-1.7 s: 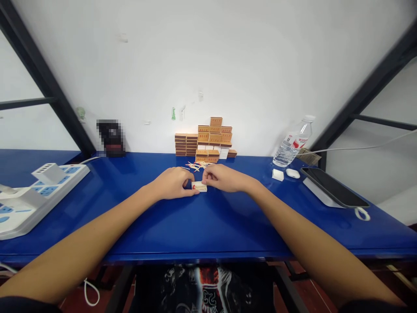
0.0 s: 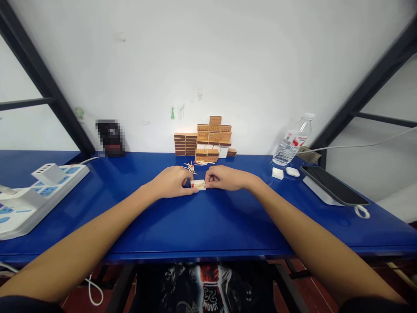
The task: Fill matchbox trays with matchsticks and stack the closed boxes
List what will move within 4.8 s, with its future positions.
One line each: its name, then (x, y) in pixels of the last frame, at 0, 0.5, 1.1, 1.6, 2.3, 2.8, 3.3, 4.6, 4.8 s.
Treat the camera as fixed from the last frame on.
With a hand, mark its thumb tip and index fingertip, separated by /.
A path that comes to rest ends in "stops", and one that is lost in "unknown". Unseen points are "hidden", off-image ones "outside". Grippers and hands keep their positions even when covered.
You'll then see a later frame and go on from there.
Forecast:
right hand: (207, 187)/(209, 187) (203, 178)/(203, 176) (201, 184)/(202, 184) (204, 183)/(204, 184) (201, 183)/(202, 182) (199, 185)/(202, 185) (202, 182)/(202, 184) (197, 169)/(201, 171) (195, 173)/(200, 175)

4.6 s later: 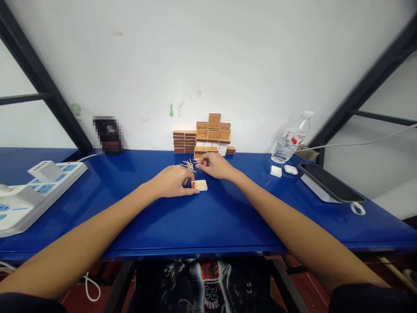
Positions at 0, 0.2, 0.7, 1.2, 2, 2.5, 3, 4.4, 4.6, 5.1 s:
white matchbox tray: (199, 185) (199, 184) (198, 183) (197, 182) (197, 182) (199, 176) (199, 184) (198, 180) (197, 174) (196, 170)
orange-brown matchbox sleeve: (231, 148) (231, 148) (231, 148) (231, 148) (231, 148) (231, 148) (231, 148) (231, 146) (239, 140) (225, 153)
red-tipped matchstick: hidden (195, 169) (196, 172) (199, 169) (202, 162) hidden hidden hidden hidden hidden
left hand: (199, 191)/(190, 187) (197, 191)/(189, 186) (198, 189)/(188, 185) (197, 188)/(189, 184) (197, 187)/(189, 184) (198, 185)/(190, 180) (199, 189)/(192, 185) (197, 186)/(189, 181) (197, 180)/(189, 177) (196, 176)/(190, 171)
right hand: (197, 167)/(200, 169) (194, 171)/(199, 173) (199, 177)/(204, 179) (203, 170)/(205, 173) (206, 163)/(207, 163) (231, 154)/(231, 156) (263, 164)/(276, 164) (230, 146)/(235, 152) (241, 140)/(243, 147) (224, 150)/(233, 158)

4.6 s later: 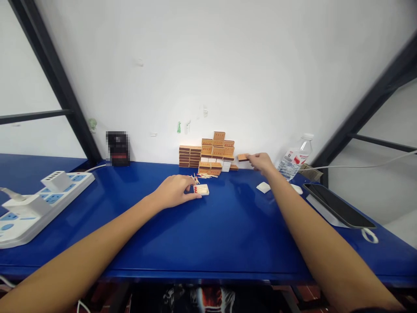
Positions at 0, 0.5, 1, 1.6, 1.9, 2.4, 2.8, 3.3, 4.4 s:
orange-brown matchbox sleeve: (243, 157) (229, 170) (224, 186) (223, 189) (223, 189) hidden hidden hidden (224, 187)
red-tipped matchstick: hidden hidden hidden (207, 179) (209, 184) (202, 191) (201, 193) hidden hidden
right hand: (244, 156)/(246, 163) (228, 166)/(237, 174) (223, 181)/(232, 184) (211, 178)/(213, 179) (216, 183)/(217, 184) (205, 194)/(206, 194) (206, 194)/(207, 195) (206, 193)/(208, 195) (221, 185)/(220, 180)

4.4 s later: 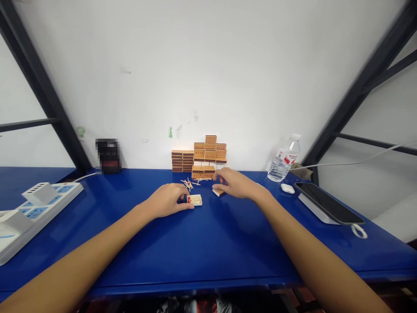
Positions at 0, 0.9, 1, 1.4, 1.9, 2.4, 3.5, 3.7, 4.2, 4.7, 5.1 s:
white matchbox tray: (194, 200) (193, 192) (192, 192) (193, 193) (195, 195) (196, 196) (192, 192) (192, 190) (191, 188) (189, 190) hidden
orange-brown matchbox sleeve: (218, 191) (206, 190) (207, 189) (208, 197) (207, 200) (207, 200) (206, 190) (206, 189) (204, 187) (197, 190) (196, 190)
left hand: (194, 207)/(187, 202) (191, 198)/(189, 193) (191, 198)/(189, 193) (192, 198)/(190, 193) (194, 201)/(192, 194) (196, 202)/(191, 197) (192, 197)/(189, 195) (191, 195)/(190, 189) (192, 192)/(190, 188) (194, 197)/(192, 189) (192, 194)/(190, 188)
right hand: (215, 189)/(213, 184) (210, 197)/(208, 188) (210, 197)/(209, 188) (207, 196)/(206, 189) (201, 195)/(203, 197) (202, 192)/(203, 195) (206, 201)/(207, 190) (206, 200)/(207, 189) (202, 198)/(204, 187) (195, 200)/(193, 188) (197, 201)/(193, 186)

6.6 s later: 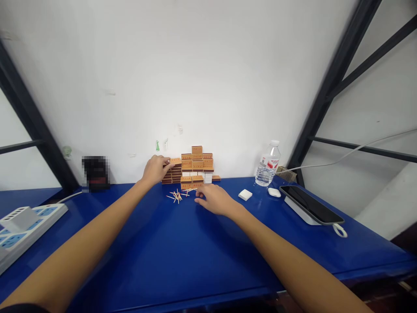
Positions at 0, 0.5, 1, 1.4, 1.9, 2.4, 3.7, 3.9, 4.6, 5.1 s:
white matchbox tray: (245, 195) (245, 195) (244, 195) (209, 198) (184, 216) stops
small bunch of matchsticks: hidden hidden hidden hidden hidden (176, 197) (190, 205) (185, 212) stops
left hand: (173, 164)/(171, 165) (173, 163)/(172, 161) (182, 210)/(180, 209) (181, 211)/(181, 202) (187, 222)/(183, 214) (187, 230)/(182, 223) (185, 222)/(181, 217) (185, 222)/(182, 217) (185, 222)/(175, 222) (186, 223)/(176, 221)
right hand: (196, 200)/(198, 199) (197, 198)/(199, 198) (241, 200)/(250, 196) (205, 198)/(213, 197) (200, 199)/(201, 200) (176, 197)/(185, 197) (196, 209)/(198, 209) (190, 215)/(192, 214) (184, 217)/(186, 219) (188, 214)/(187, 214)

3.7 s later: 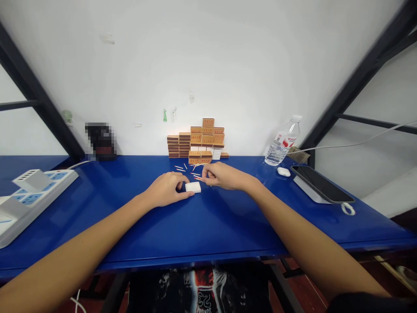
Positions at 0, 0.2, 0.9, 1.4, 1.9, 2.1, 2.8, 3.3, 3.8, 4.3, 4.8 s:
small bunch of matchsticks: (198, 177) (193, 184) (190, 186) (191, 182) (196, 174) (194, 181) (193, 183) hidden hidden hidden hidden
right hand: (204, 181)/(206, 182) (198, 187)/(200, 186) (191, 189)/(193, 190) (196, 186)/(195, 185) (196, 179)/(192, 174) (191, 179)/(194, 180) (198, 187)/(199, 186) (195, 185)/(196, 186) (191, 192)/(191, 195) (197, 177)/(198, 181) (202, 180)/(207, 182)

